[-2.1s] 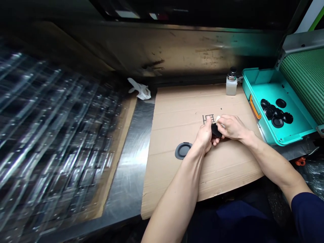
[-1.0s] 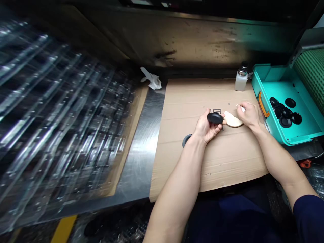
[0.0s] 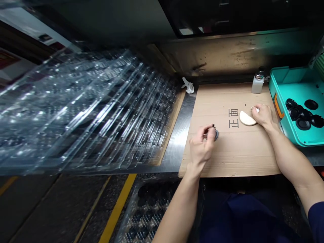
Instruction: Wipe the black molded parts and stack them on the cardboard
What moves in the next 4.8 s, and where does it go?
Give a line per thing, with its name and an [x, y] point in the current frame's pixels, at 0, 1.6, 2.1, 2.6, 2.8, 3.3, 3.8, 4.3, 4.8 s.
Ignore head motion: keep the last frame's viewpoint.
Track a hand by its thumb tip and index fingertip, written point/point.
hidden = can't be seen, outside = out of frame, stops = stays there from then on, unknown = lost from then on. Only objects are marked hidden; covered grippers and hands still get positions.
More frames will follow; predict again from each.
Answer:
black round molded part: [214, 133] hidden [196, 140] stops
black round molded part: hidden outside [238, 105] [228, 106] [229, 105] [241, 112] [234, 108] [231, 107] [233, 111]
small white wiping cloth: [257, 110] [257, 121] [257, 121] [258, 112] [257, 105] [263, 73] [263, 73] [262, 73] [246, 101]
left hand: [211, 128]/[211, 129] outside [242, 104]/[241, 96] [223, 103]/[231, 98] [224, 100]/[231, 96] [235, 100]/[243, 103] [229, 102]/[237, 101] [225, 99]/[236, 101] [228, 102]/[239, 107]

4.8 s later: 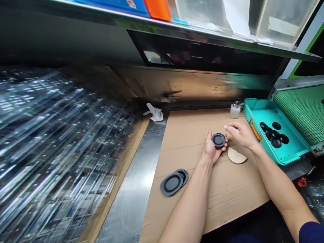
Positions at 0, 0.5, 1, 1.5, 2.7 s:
small white wiping cloth: [228, 128] [224, 136] [221, 134] [225, 139] [223, 145]
left hand: [212, 132]/[225, 136] [218, 134]/[223, 138] [216, 136]/[222, 140] [216, 136]/[221, 141] [216, 135]/[223, 137]
right hand: [228, 128]/[227, 128] [225, 137]/[224, 138] [224, 138]/[223, 138] [227, 140]/[224, 140] [227, 143]/[224, 144]

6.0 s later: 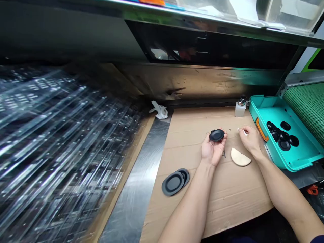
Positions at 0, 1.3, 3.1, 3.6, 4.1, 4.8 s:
black round molded part: [217, 136] [224, 138] hidden [176, 183] stops
black round molded part: outside outside outside outside [221, 143] [213, 136]
cream half-round sponge: [240, 158] [240, 158] [240, 158] [240, 158] [240, 158] [232, 124]
small white wiping cloth: [239, 130] [231, 132] [247, 137] stops
left hand: [211, 133]/[218, 129] [220, 133]/[227, 130] [255, 154]/[248, 151] [241, 141]/[238, 140] [215, 134]/[229, 135] [207, 133]/[216, 127]
right hand: [240, 129]/[239, 132] [237, 131]/[235, 132] outside outside [227, 149]/[225, 130] [230, 133]/[231, 123]

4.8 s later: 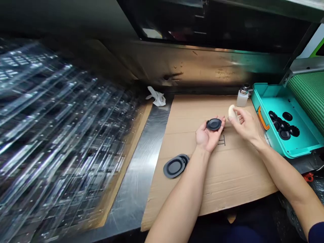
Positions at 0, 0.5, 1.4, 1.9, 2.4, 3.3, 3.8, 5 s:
black round molded part: [214, 124] [222, 124] [222, 128] [224, 127] [222, 129] [224, 135] [226, 136] [229, 139]
cream half-round sponge: [232, 113] [218, 129] [228, 126] [225, 127] [223, 127] hidden hidden hidden
small white wiping cloth: [247, 128] [247, 128] [247, 128] [247, 128] [247, 128] [231, 130] [233, 131] [233, 132]
left hand: [207, 121]/[216, 115] [213, 121]/[222, 117] [220, 122]/[228, 119] [221, 122]/[230, 120] [218, 122]/[228, 121] [218, 122]/[233, 132] [224, 120]/[236, 135] [226, 124]/[235, 137]
right hand: [231, 121]/[233, 111] [222, 131]/[220, 123] [228, 131]/[229, 121] unknown

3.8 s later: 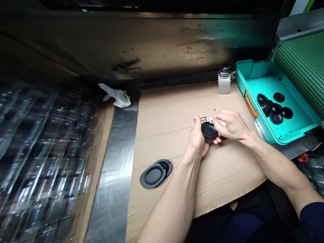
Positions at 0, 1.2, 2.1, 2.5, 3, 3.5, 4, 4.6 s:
black round molded part: [209, 130] [214, 132] [198, 126] [200, 121] [204, 122] [205, 129] [205, 136] [196, 172]
cream half-round sponge: hidden hidden hidden [210, 115] [214, 110] [206, 122] [222, 118] [222, 118]
small white wiping cloth: [218, 122] [217, 125] hidden hidden hidden [229, 143] stops
left hand: [199, 112]/[218, 128] [205, 116]/[219, 130] [186, 118]/[207, 119] [186, 113]/[200, 110] [194, 114]/[207, 111] [198, 116]/[210, 111] [193, 126]/[208, 128] [221, 179]/[162, 174]
right hand: [214, 122]/[211, 125] [215, 125]/[217, 130] [214, 129]/[214, 125] [205, 124]/[205, 114] [208, 121]/[205, 112] [207, 120]/[209, 112] [222, 115]/[221, 113] [221, 114]/[222, 113]

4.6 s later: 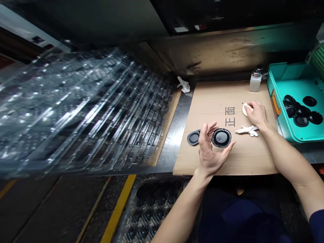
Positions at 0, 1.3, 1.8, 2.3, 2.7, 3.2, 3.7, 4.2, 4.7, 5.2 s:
black round molded part: [221, 138] [195, 137] [193, 137] [192, 137] stops
black round molded part: hidden outside outside outside [247, 103] [226, 105] [226, 107] [231, 107] [230, 107] [228, 108]
cream half-round sponge: [246, 109] [254, 111] [261, 109] [258, 108] [256, 108] [246, 107] [247, 109] stops
small white wiping cloth: [248, 131] [248, 131] [248, 131] [248, 131] [248, 131] [248, 131] [248, 131] [264, 77] [259, 68] [234, 107]
left hand: [236, 144]/[208, 123] [206, 134]/[203, 132] unknown

